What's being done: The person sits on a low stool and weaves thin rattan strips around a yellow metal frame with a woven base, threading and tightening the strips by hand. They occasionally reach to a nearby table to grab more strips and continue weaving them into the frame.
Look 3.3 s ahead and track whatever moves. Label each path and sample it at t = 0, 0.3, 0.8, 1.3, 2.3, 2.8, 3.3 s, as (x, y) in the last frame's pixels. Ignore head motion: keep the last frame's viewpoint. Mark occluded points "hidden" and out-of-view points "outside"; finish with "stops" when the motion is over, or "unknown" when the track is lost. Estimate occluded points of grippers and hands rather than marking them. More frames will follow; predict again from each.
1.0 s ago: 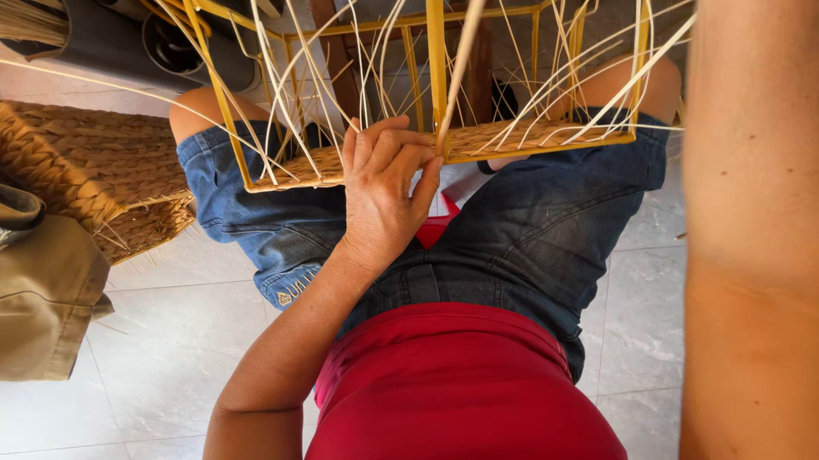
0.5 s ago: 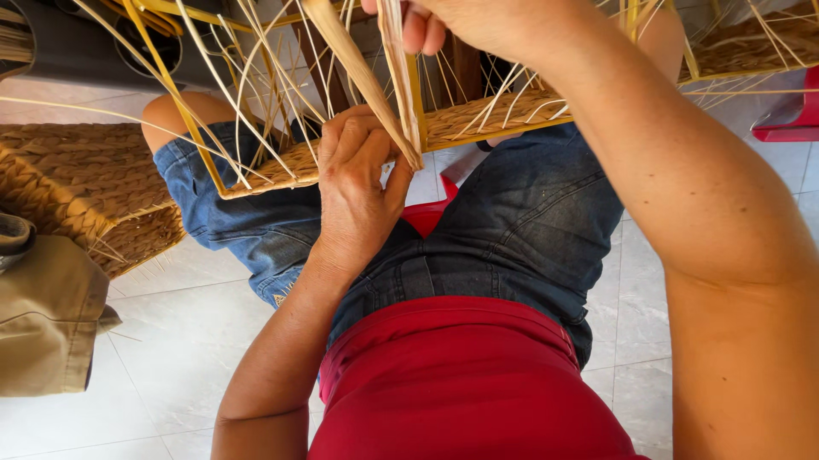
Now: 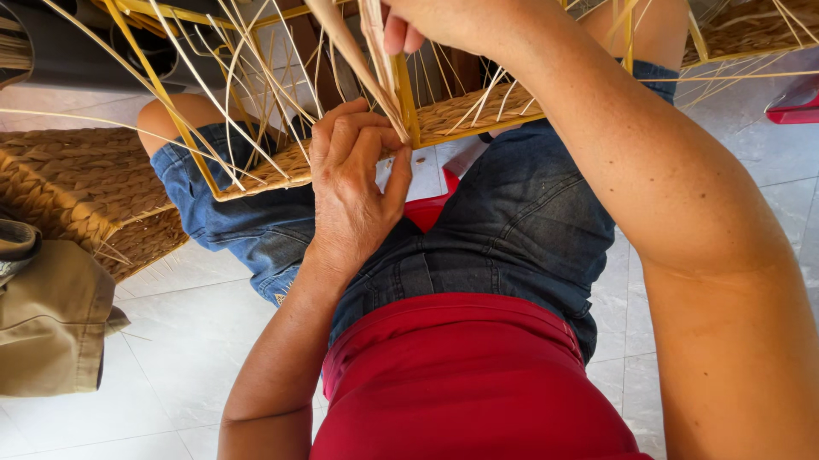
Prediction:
flat tan weaving strip: hidden (344, 62) (323, 64) (320, 63) (374, 52) (556, 266) (521, 288)

